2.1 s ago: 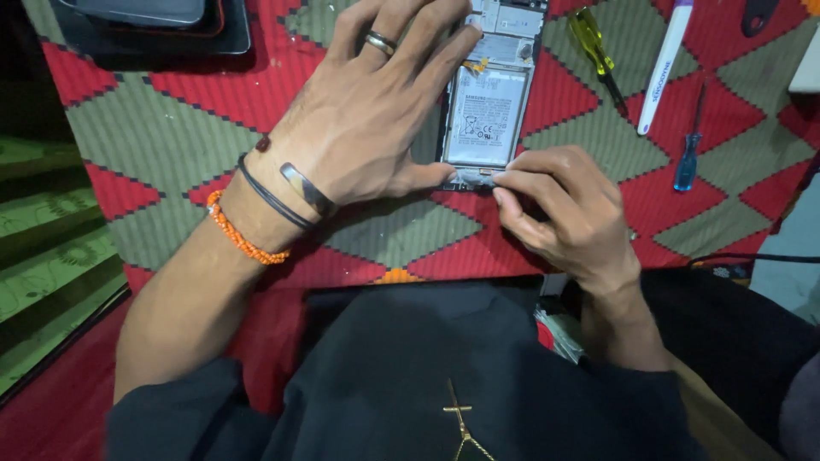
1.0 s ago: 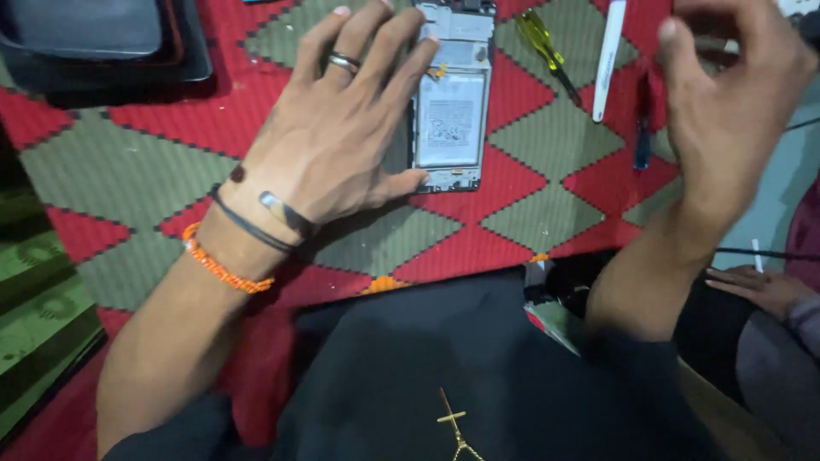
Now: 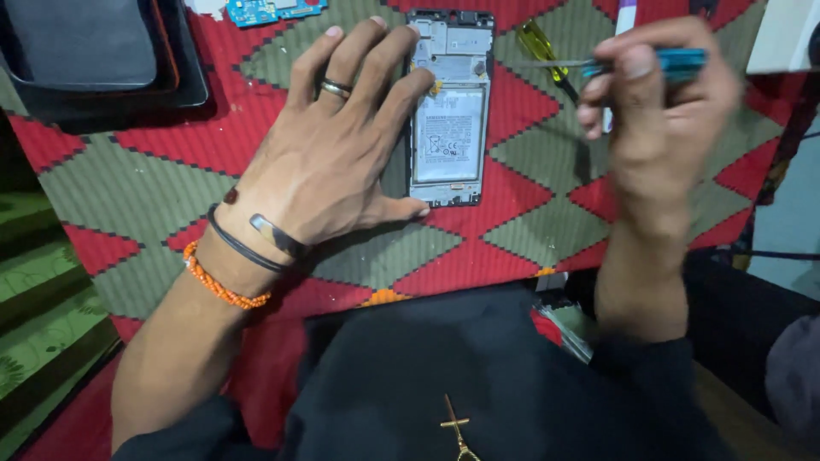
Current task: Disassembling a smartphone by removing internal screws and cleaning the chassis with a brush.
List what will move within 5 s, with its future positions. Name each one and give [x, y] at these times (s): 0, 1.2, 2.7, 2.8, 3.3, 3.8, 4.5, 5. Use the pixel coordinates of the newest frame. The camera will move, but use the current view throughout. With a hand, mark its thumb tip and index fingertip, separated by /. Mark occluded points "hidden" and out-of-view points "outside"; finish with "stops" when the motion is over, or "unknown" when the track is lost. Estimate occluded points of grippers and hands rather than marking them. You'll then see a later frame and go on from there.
silver phone battery: [448, 134] [448, 134] [448, 134] [448, 134] [465, 146] [493, 207] [283, 238] [186, 204]
blue-handled screwdriver: [615, 63] [553, 68] [524, 39] [525, 40] [558, 39] [501, 104] [565, 60] [565, 63]
left hand: [430, 216]/[422, 70] [428, 213]/[421, 70] [430, 209]/[420, 72] [430, 209]/[420, 72] [449, 161]/[430, 103] [447, 208]/[447, 199] [305, 264]/[261, 240] [234, 173]/[163, 206]
right hand: [627, 62]/[612, 54] [567, 55]/[561, 62] [546, 1]/[541, 7] [547, 0]/[544, 8] [577, 10]/[576, 12] [500, 104]/[528, 84] [515, 43]/[567, 27] [521, 39]/[566, 28]

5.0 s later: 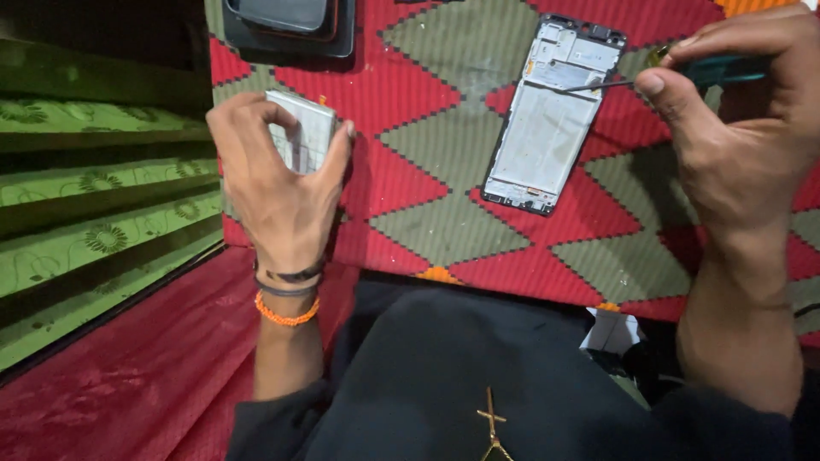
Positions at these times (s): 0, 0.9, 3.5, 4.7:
grey smartphone chassis: [553, 115] [553, 115] [572, 74] [587, 77]
silver phone battery: [302, 131] [307, 119] [296, 115] [296, 115]
left hand: [344, 120]/[286, 127] [325, 152]/[310, 132] [567, 105]/[576, 21] [550, 45]/outside

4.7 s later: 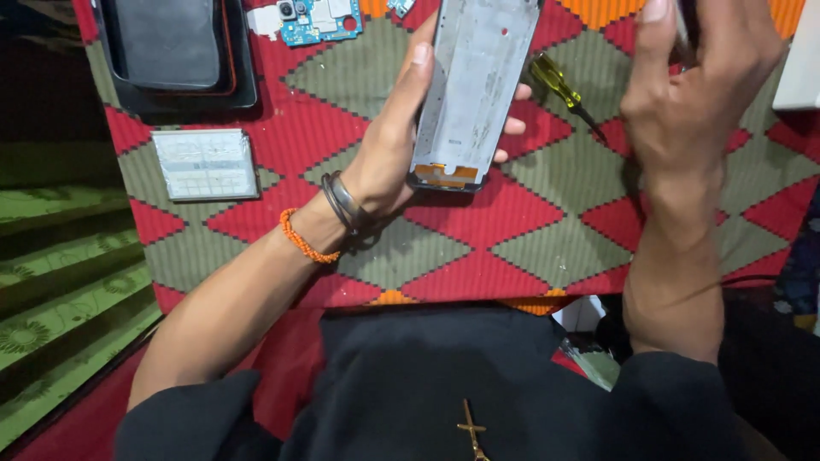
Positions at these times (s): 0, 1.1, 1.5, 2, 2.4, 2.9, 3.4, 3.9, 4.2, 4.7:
grey smartphone chassis: [471, 83] [458, 88] [458, 86] [460, 90] [457, 89] [455, 90] [463, 94] stops
white and purple toothbrush: hidden [550, 20] [563, 12] [543, 25] [569, 12] [576, 11] [554, 15] [582, 15] [565, 17] [560, 18]
left hand: [423, 61]/[464, 12] [419, 49]/[457, 21] [419, 46]/[450, 21] [418, 53]/[452, 29] [409, 44]/[457, 30] [410, 42]/[463, 29] [425, 51]/[465, 39] [420, 48]/[461, 35] [424, 52]/[463, 36] [423, 56]/[461, 39]
right hand: outside/[664, 10] [570, 28]/[573, 1] [579, 23]/outside [566, 38]/[570, 20] [592, 20]/outside [601, 17]/outside [579, 22]/[581, 1] [607, 21]/outside [588, 22]/[586, 0] [583, 25]/[584, 2]

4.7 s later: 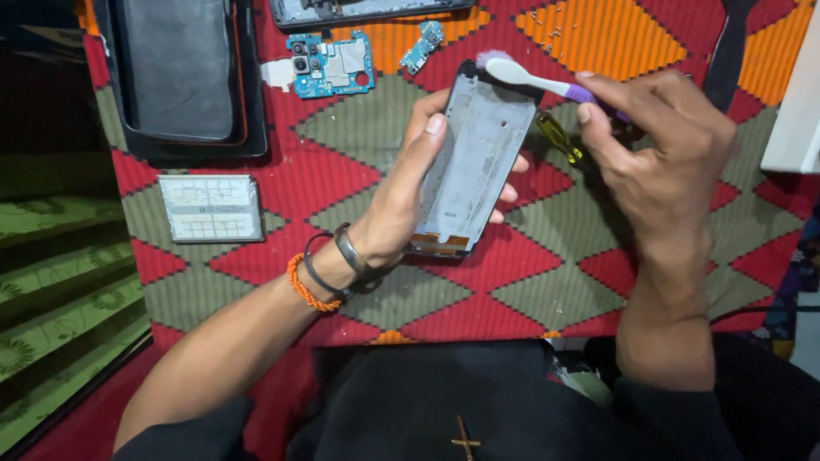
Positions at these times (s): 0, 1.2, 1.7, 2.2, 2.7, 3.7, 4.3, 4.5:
grey smartphone chassis: [471, 160] [471, 155] [481, 163] [480, 167] [441, 130] [429, 127] [423, 134] [422, 131]
white and purple toothbrush: [568, 90] [599, 90] [583, 95] [565, 103] [561, 115] [531, 199] [499, 211] [500, 209]
left hand: [437, 127]/[472, 102] [434, 127]/[467, 101] [445, 135]/[476, 109] [450, 144]/[480, 118] [389, 106]/[420, 76] [372, 98]/[404, 67] [368, 103]/[408, 63] [364, 98]/[409, 66]
right hand: [589, 94]/[590, 74] [621, 90]/[617, 72] [605, 94]/[604, 74] [588, 101]/[586, 81] [582, 116]/[581, 95] [553, 206]/[542, 186] [525, 229]/[509, 200] [521, 225]/[513, 199]

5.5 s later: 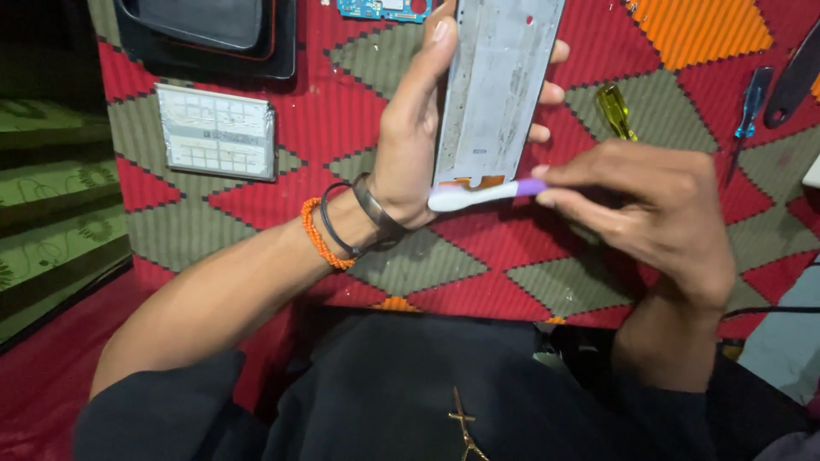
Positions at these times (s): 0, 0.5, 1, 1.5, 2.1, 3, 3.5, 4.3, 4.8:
grey smartphone chassis: [495, 87] [504, 94] [512, 103] [515, 97] [520, 115] [540, 136] [486, 168] [528, 157] [533, 111]
white and purple toothbrush: [518, 188] [552, 126] [543, 186] [543, 166] [632, 76] [654, 62] [664, 74] [653, 65] [609, 91]
left hand: [444, 31]/[530, 15] [462, 43]/[546, 36] [472, 52]/[523, 29] [473, 45]/[525, 22] [491, 70]/[532, 46] [511, 101]/[562, 71] [459, 54]/[580, 51] [510, 72]/[591, 105] [498, 72]/[552, 27]
right hand: [541, 204]/[544, 176] [565, 140]/[581, 122] [561, 213]/[563, 183] [560, 180]/[573, 161] [632, 88]/[649, 79] [653, 86]/[665, 74] [664, 106]/[664, 86] [613, 108]/[646, 88] [622, 102]/[639, 88]

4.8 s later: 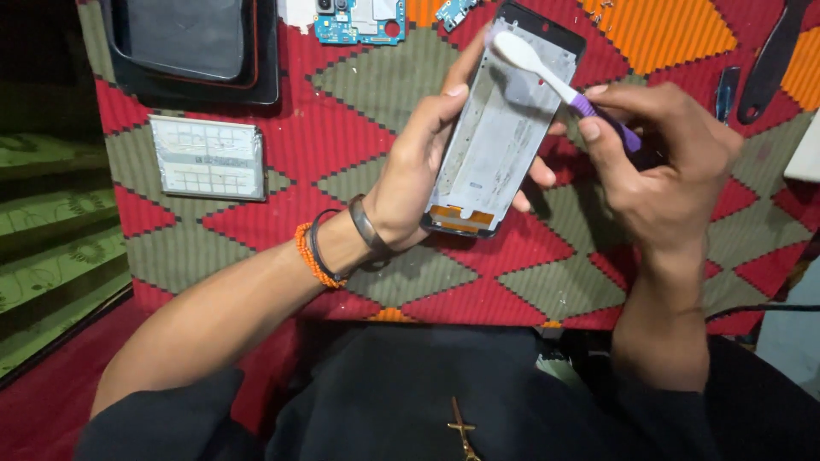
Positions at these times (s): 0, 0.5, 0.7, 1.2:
white and purple toothbrush: [575, 99] [561, 122] [549, 144] [561, 124]
left hand: [463, 88]/[515, 42] [447, 72]/[546, 91] [443, 70]/[544, 81] [442, 73]/[548, 89]
right hand: [588, 109]/[603, 94] [574, 137]/[583, 126] [565, 159]/[572, 148] [578, 143]/[581, 138]

